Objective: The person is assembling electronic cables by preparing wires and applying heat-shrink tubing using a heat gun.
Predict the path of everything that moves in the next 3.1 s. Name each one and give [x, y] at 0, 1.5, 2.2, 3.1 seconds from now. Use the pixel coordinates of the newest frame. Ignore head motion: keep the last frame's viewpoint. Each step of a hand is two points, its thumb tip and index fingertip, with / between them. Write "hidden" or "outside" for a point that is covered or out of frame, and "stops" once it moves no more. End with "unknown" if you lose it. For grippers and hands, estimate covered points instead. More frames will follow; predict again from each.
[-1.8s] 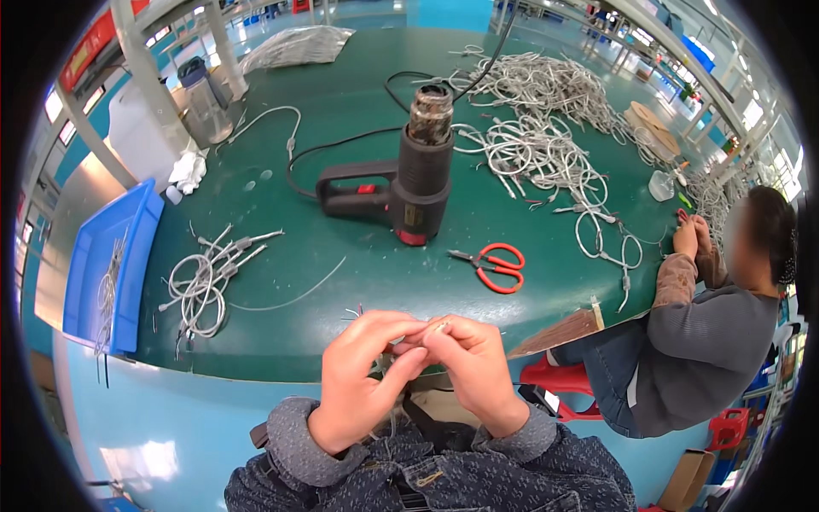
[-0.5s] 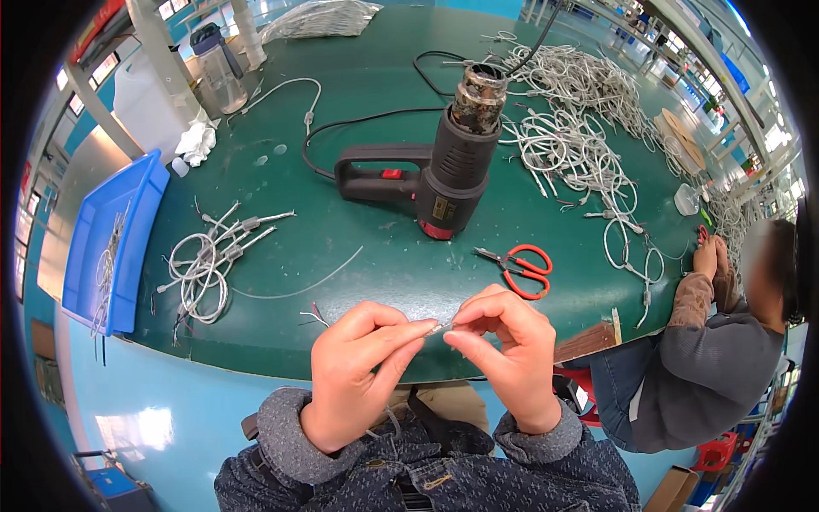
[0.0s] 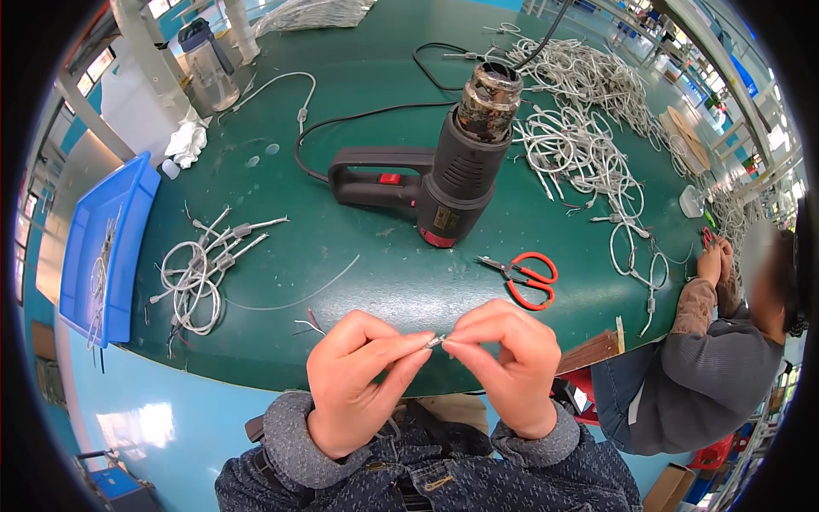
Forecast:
silver braided cable with stripped ends: [435, 342] [348, 353] [344, 371] [402, 438]
left hand: [422, 354]/[425, 335] [383, 357]/[381, 327] [402, 386]/[395, 369] [446, 416]/[463, 387]
right hand: [443, 346]/[456, 337] [406, 386]/[403, 329] [397, 400]/[389, 366] [526, 309]/[506, 368]

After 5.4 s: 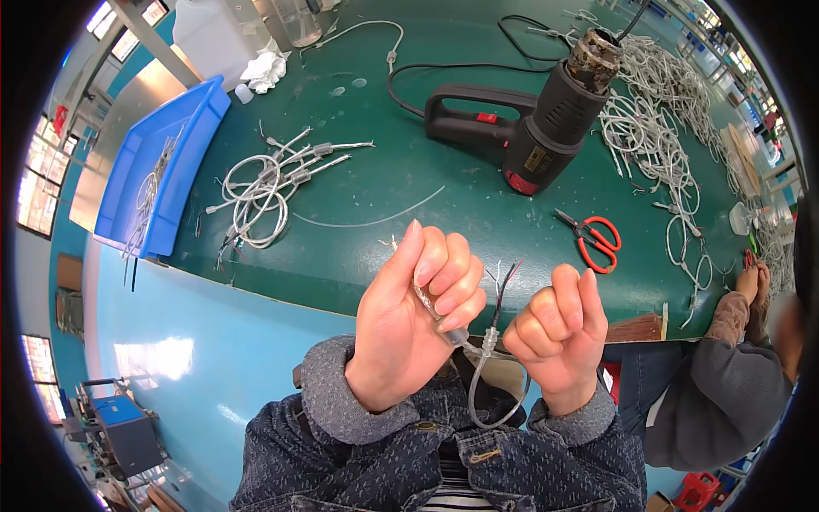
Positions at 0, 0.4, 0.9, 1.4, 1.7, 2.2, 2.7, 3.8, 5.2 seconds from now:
silver braided cable with stripped ends: [458, 338] [402, 350] [495, 291] [513, 295] [517, 297] [521, 295] [513, 304] [514, 314] [508, 312]
red-handled scissors: [590, 238] [590, 238] [590, 238] [590, 238] [590, 238] [590, 238] [590, 238] [590, 238] [560, 339]
left hand: [410, 218]/[416, 280] [454, 317]/[441, 322] [488, 305]/[494, 283] [502, 306]/[500, 294] [505, 310]/[503, 298] [513, 306]/[512, 292] [508, 313]/[504, 303] [509, 331]/[507, 321] [495, 324]/[510, 306]
right hand: [589, 262]/[575, 322] [576, 283]/[561, 331] [496, 298]/[506, 286] [515, 296]/[530, 288] [515, 301]/[533, 295] [513, 298]/[534, 292] [512, 305]/[530, 300] [514, 313]/[529, 309] [559, 350]/[545, 313]

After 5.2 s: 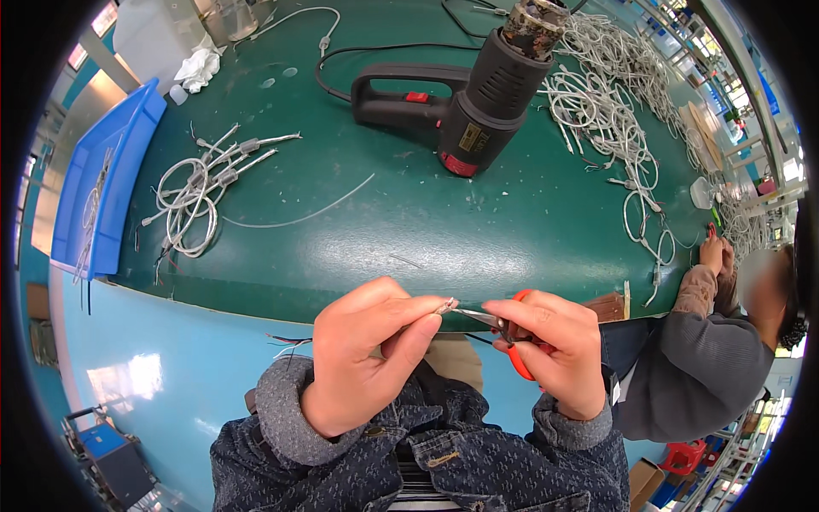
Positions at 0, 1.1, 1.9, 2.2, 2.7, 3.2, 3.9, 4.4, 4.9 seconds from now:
silver braided cable with stripped ends: [444, 307] [437, 310] [437, 324] [438, 322] [433, 316] [433, 328] [423, 310] [436, 309] [444, 307]
red-handled scissors: [509, 330] [524, 339] [507, 372] [507, 371] [500, 368] [502, 366] [465, 363] [488, 361] [492, 322]
left hand: [430, 322]/[446, 301] [428, 324]/[450, 307] [420, 337]/[450, 310] [418, 337]/[449, 310] [409, 332]/[442, 304] [417, 339]/[448, 322] [410, 322]/[437, 304] [422, 322]/[446, 304] [430, 324]/[440, 298]
right hand: [510, 341]/[488, 305] [523, 349]/[477, 304] [520, 380]/[457, 379] [524, 377]/[458, 380] [512, 365]/[452, 381] [499, 378]/[456, 369] [469, 369]/[460, 315] [475, 372]/[465, 317] [453, 323]/[483, 288]

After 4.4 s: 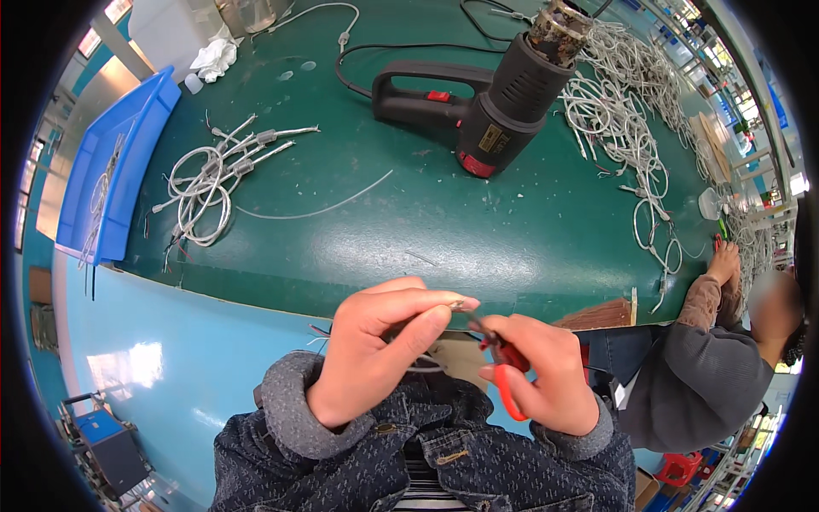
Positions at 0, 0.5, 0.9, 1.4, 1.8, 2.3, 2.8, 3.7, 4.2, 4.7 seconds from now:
silver braided cable with stripped ends: [453, 305] [462, 304] [465, 309] [465, 309] [451, 299] [448, 301] [436, 303] [441, 302] [447, 312] [443, 317]
red-handled scissors: [503, 358] [510, 318] [516, 317] [532, 291] [498, 342] [498, 340] [475, 350] [512, 327] [509, 334] [503, 346]
left hand: [439, 317]/[463, 300] [447, 320]/[458, 294] [450, 322]/[461, 298] [450, 326]/[460, 304] [440, 316]/[450, 293] [435, 315]/[447, 293] [427, 313]/[433, 299] [428, 303]/[450, 299] [434, 313]/[450, 307] [434, 312]/[449, 316]
right hand: [487, 370]/[480, 314] [468, 320]/[503, 285] [470, 315]/[504, 276] [479, 311]/[510, 255] [509, 349]/[489, 308] [504, 347]/[489, 306] [478, 355]/[469, 312] [517, 336]/[498, 293] [503, 345]/[493, 300] [503, 351]/[483, 315]

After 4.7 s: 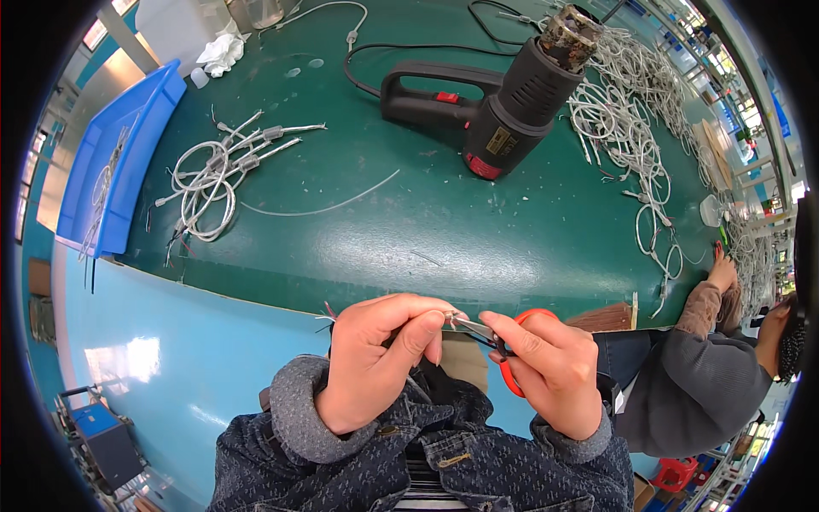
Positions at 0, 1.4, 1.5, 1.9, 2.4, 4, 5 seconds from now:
silver braided cable with stripped ends: [449, 317] [452, 299] [452, 299] [446, 301] [444, 304] [422, 299] [429, 306]
red-handled scissors: [507, 347] [507, 335] [507, 335] [492, 347] [487, 351] [507, 345] [494, 332]
left hand: [440, 312]/[454, 316] [439, 310]/[453, 296] [442, 312]/[452, 296] [437, 313]/[442, 295] [437, 316]/[441, 297] [418, 309]/[420, 287] [416, 308]/[436, 315]
right hand: [507, 352]/[488, 315] [510, 349]/[507, 305] [509, 349]/[506, 303] [498, 354]/[486, 309] [496, 358]/[480, 314] [496, 358]/[493, 309] [499, 350]/[486, 299]

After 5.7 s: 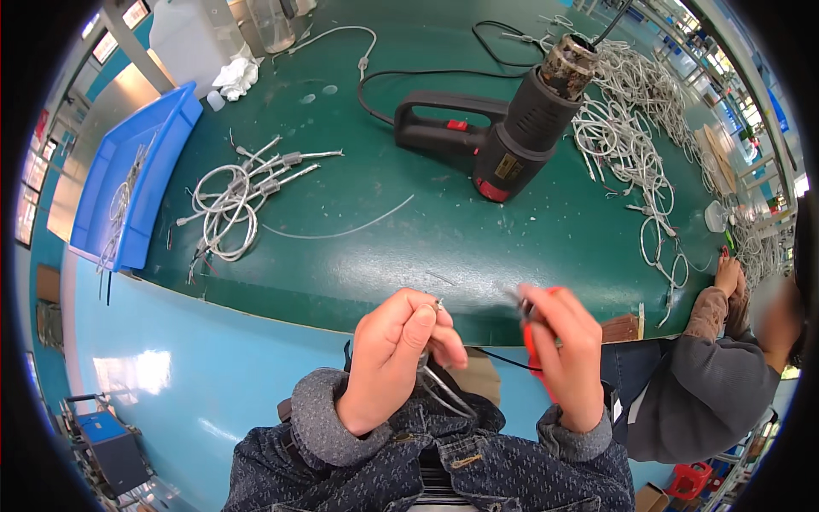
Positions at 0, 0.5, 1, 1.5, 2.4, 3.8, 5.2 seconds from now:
silver braided cable with stripped ends: [426, 358] [460, 366] [476, 374] [476, 374] [487, 376] [489, 362] [480, 374]
red-handled scissors: [530, 330] [560, 283] stops
left hand: [429, 306]/[444, 323] [480, 329]/[485, 327] [468, 329]/[468, 314] [465, 331]/[463, 315] [462, 340]/[459, 325] [472, 375]/[481, 365] [469, 338]/[473, 329]
right hand: [535, 323]/[523, 288] [472, 355]/[460, 327] [470, 340]/[457, 349] [468, 345]/[459, 350] [468, 348]/[461, 354] [480, 362]/[480, 366] [490, 339]/[475, 350]

